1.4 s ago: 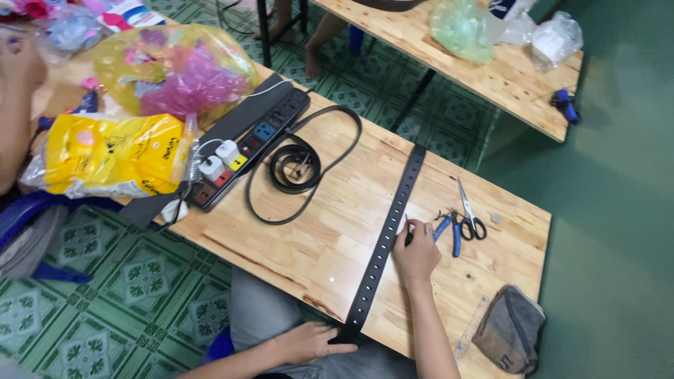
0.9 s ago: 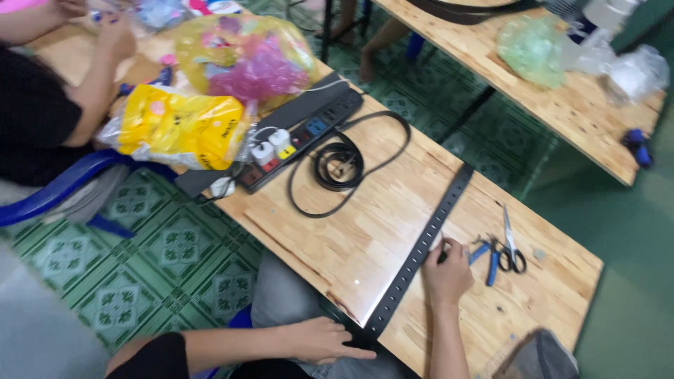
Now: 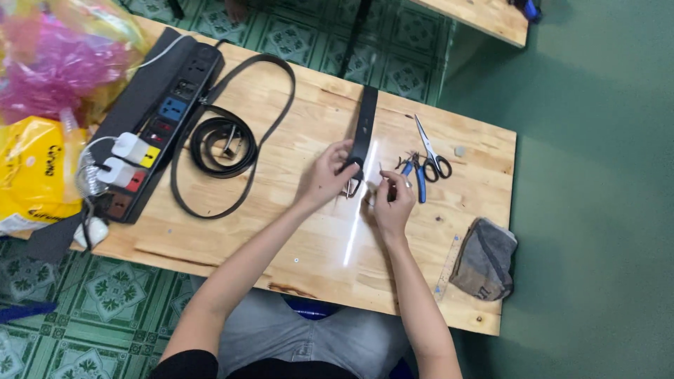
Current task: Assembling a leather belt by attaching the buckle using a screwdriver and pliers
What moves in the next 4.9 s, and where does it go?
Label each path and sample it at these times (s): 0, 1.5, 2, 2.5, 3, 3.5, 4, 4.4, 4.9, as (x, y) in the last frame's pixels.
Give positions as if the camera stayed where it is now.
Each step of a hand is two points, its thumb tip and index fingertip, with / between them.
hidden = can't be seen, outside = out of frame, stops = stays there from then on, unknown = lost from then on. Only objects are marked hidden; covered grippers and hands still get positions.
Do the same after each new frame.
green-handled screwdriver: (389, 184) (376, 182) (375, 183) (374, 184) (377, 186) (372, 180) (370, 179) (369, 178) (373, 185)
metal buckle with black leather tab: (352, 179) (347, 165) (348, 165) (354, 166) (359, 170) stops
left hand: (356, 170)/(347, 142) (357, 166)/(351, 156) (355, 164)/(353, 159) (354, 160)/(355, 162) (361, 164)/(362, 164) stops
right hand: (385, 180)/(381, 172) (369, 178)/(369, 174) stops

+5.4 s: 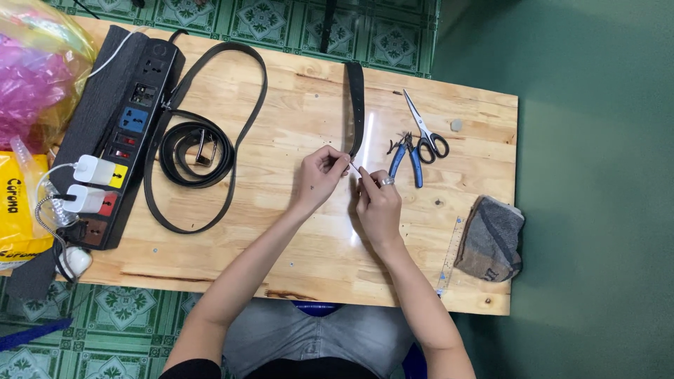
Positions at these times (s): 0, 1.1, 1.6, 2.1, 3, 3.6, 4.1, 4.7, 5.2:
green-handled screwdriver: (359, 176) (361, 176) (371, 181) (364, 177) (358, 176) (364, 183) (371, 186) (373, 179) (373, 180)
right hand: (365, 181)/(359, 172) (364, 178)/(360, 166) (364, 178)/(358, 168) (363, 180)/(361, 169) (364, 182)/(356, 172) (364, 180)/(359, 174) (367, 180)/(360, 168) (373, 177)/(378, 162) (374, 175)/(380, 161)

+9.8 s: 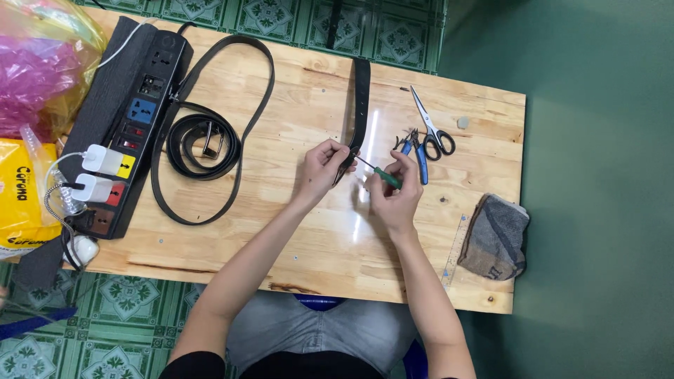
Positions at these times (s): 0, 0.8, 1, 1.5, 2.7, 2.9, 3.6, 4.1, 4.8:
black perforated belt strap: (362, 105) (362, 105) (361, 105) (362, 106) (365, 108) (366, 108) (349, 129) (347, 124) (373, 104)
green-handled screwdriver: (380, 173) (378, 165) (381, 175) (376, 177) (379, 174) (379, 174) (354, 207) (357, 204) (390, 177)
metal buckle with black leather tab: (342, 171) (343, 170) (343, 170) (348, 170) (356, 172) (356, 172) (327, 221) (327, 212) (363, 174)
left hand: (348, 149)/(351, 151) (350, 148)/(352, 151) (351, 149)/(354, 152) (352, 153)/(354, 153) (358, 161)/(360, 159) (359, 161)/(361, 159) (326, 204)/(330, 205) (330, 191)/(332, 192) (369, 157)/(369, 156)
right hand: (379, 171)/(391, 153) (382, 170)/(380, 152) (369, 172)/(370, 158) (356, 164)/(358, 157) (363, 166)/(364, 165) (364, 168)/(364, 165) (334, 210)/(335, 204) (337, 203)/(339, 198) (376, 158)/(377, 158)

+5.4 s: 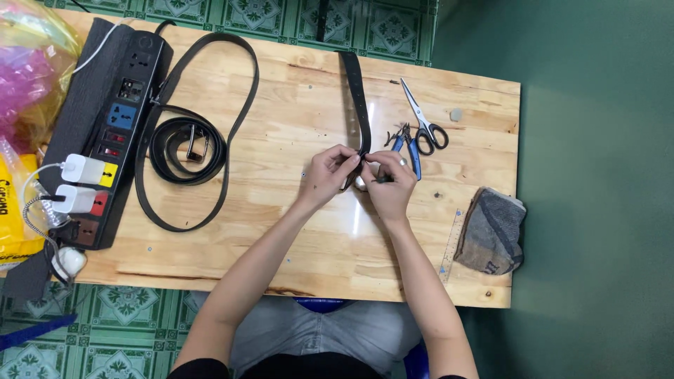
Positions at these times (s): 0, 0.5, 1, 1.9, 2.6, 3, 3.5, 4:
green-handled screwdriver: (379, 177) (377, 179) (375, 185) (373, 184) (412, 160) (419, 161) (409, 171) (414, 166)
right hand: (365, 160)/(364, 158) (362, 159)/(363, 157) (366, 164)/(367, 164) (365, 163)/(363, 163) (408, 155)/(411, 152) (415, 150)/(413, 148) (402, 168)/(398, 162) (410, 164)/(406, 162)

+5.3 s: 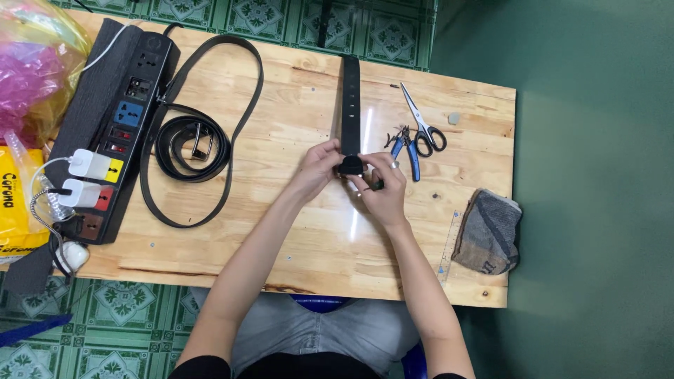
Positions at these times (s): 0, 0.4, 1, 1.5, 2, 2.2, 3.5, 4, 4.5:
black perforated belt strap: (351, 106) (352, 106) (342, 104) (339, 107) (323, 196) (300, 217) (328, 192) stops
green-handled screwdriver: (373, 186) (380, 184) (380, 184) (392, 185) (400, 183) (396, 184) (383, 197) (376, 199) (369, 197)
metal buckle with black leather tab: (351, 168) (358, 174) (352, 169) (363, 167) (368, 165) (362, 168) (359, 173) (352, 176) (344, 175)
left hand: (345, 158)/(348, 151) (353, 159)/(354, 148) (349, 154)/(348, 143) (339, 152)/(324, 113) (282, 306)/(288, 296) (260, 371)/(255, 371) (302, 347)/(296, 335) (346, 168)/(353, 153) (344, 171)/(346, 159)
right hand: (350, 172)/(360, 154) (354, 177)/(362, 168) (358, 179)/(364, 167) (364, 177)/(374, 167) (369, 173)/(382, 166) (362, 174)/(376, 168) (353, 181)/(366, 174) (354, 183)/(353, 177) (349, 182)/(347, 173)

